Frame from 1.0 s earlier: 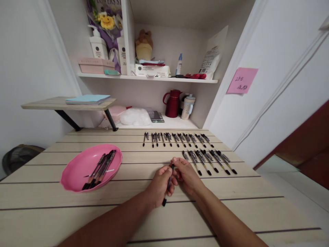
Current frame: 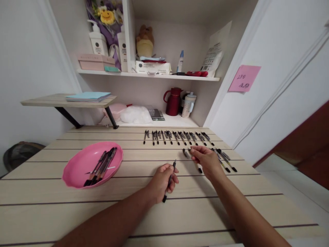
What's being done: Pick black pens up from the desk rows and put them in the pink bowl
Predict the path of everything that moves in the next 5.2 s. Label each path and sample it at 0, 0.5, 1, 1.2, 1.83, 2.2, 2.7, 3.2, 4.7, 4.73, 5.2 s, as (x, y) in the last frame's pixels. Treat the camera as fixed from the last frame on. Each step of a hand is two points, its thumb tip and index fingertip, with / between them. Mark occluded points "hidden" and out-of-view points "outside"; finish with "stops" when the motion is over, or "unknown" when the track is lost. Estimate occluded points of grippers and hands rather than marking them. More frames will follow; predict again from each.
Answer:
black pen: (170, 181) (169, 182) (170, 182) (169, 182) (170, 168) (185, 160) (186, 160) (186, 160) (187, 163) stops
left hand: (174, 165)/(176, 172) (173, 166)/(176, 172) (174, 166)/(177, 173) (174, 166)/(177, 173) (167, 160)/(168, 161) (167, 160)/(171, 161) (168, 161)/(172, 163) (169, 161)/(173, 163) (169, 159)/(171, 159) (168, 158)/(170, 158) (111, 153)/(110, 152)
right hand: (190, 150)/(192, 149) (195, 161)/(193, 164) (190, 159)/(192, 162) (191, 159)/(193, 161) (179, 182)/(181, 191) (194, 170)/(194, 176) (193, 169)/(193, 172) (190, 168)/(195, 173) (172, 183)/(175, 186) (171, 183)/(174, 187) (169, 184)/(170, 186)

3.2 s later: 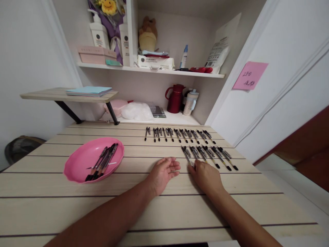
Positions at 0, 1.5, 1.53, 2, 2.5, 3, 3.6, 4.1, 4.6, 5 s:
black pen: hidden hidden hidden hidden hidden (149, 159) (161, 179) stops
clear pen cap: hidden hidden hidden hidden hidden (158, 147) (166, 163) (177, 148) (176, 146) (174, 148)
left hand: (170, 158)/(175, 160) (170, 156)/(172, 156) (170, 155)/(172, 155) (112, 149)/(111, 148) (101, 151)/(99, 155) (158, 155)/(154, 153) (170, 170)/(169, 171) stops
right hand: (192, 166)/(196, 170) (173, 179)/(176, 183) (172, 180)/(175, 183) (170, 180)/(171, 183) (170, 180)/(171, 183) (169, 164)/(168, 177) (169, 153)/(165, 158) (180, 140)/(177, 142) (176, 146)/(178, 146) (174, 148)/(176, 147)

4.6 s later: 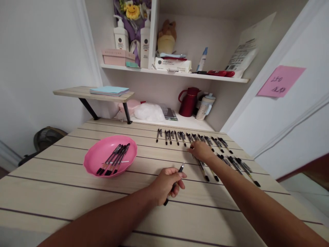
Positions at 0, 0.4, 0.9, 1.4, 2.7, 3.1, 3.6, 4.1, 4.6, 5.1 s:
left hand: (183, 175)/(185, 178) (183, 174)/(185, 178) (183, 174)/(185, 177) (183, 174)/(185, 177) (182, 169)/(179, 174) (181, 168)/(181, 173) stops
right hand: (189, 150)/(191, 150) (187, 153)/(189, 152) (196, 148)/(197, 151) (192, 155)/(195, 155) (178, 159)/(181, 169) (182, 160)/(179, 165) (182, 160)/(178, 164) (182, 161)/(179, 165) (180, 161)/(179, 168) (183, 161)/(178, 165)

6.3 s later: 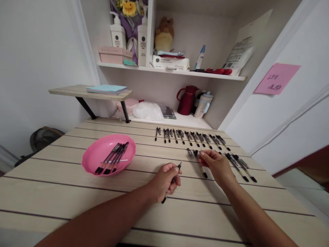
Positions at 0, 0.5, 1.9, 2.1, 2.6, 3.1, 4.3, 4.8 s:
black pen: (172, 183) (171, 182) (176, 165) (187, 157) (190, 156) (191, 157) (192, 159) (194, 162)
left hand: (179, 169)/(179, 173) (180, 169)/(180, 174) (171, 159)/(172, 158) (173, 161)/(173, 158) (175, 164)/(176, 160) stops
right hand: (200, 153)/(200, 154) (197, 162)/(193, 164) (181, 180)/(181, 188) (193, 171)/(190, 173) (192, 166)/(191, 165) (193, 167)/(191, 165) (194, 170)/(194, 168) (188, 200)/(188, 205)

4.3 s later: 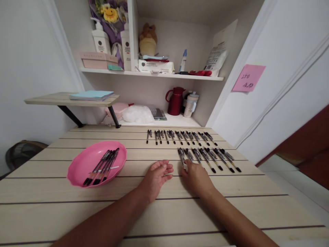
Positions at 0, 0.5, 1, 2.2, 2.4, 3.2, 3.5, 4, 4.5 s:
black pen: hidden hidden hidden (151, 171) (166, 175) (166, 177) (165, 180) stops
clear pen cap: hidden hidden hidden (161, 156) (174, 161) (170, 161) (178, 142) (170, 149) (170, 155)
left hand: (167, 165)/(167, 162) (168, 166)/(169, 163) (109, 155)/(109, 156) (156, 168)/(155, 163) (172, 168)/(171, 167) (171, 170)/(173, 171) stops
right hand: (185, 169)/(185, 167) (181, 200)/(181, 205) (182, 200)/(180, 204) (177, 189)/(176, 197) (175, 155)/(168, 159) (174, 149)/(171, 151) (177, 138)/(178, 139) (171, 154)/(173, 151) (182, 156)/(186, 160)

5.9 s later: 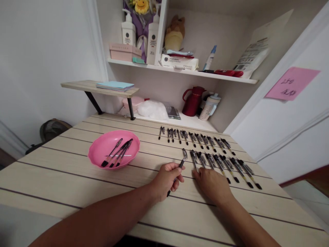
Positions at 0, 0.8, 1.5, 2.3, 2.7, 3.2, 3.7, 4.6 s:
black pen: (176, 177) (175, 181) (175, 181) (176, 179) (176, 178) (176, 177) (176, 177) (172, 165)
left hand: (183, 169)/(185, 170) (184, 168)/(182, 173) (182, 166)/(183, 172) (182, 166)/(185, 172) (181, 167)/(184, 172) (181, 166)/(183, 171) (181, 166)/(184, 172) (173, 156)/(174, 158)
right hand: (197, 172)/(201, 179) (184, 159)/(184, 166) (185, 158)/(181, 161) (185, 160)/(184, 162) (194, 154)/(195, 153) (191, 162)/(192, 166) (188, 161)/(191, 165) (176, 183)/(178, 193)

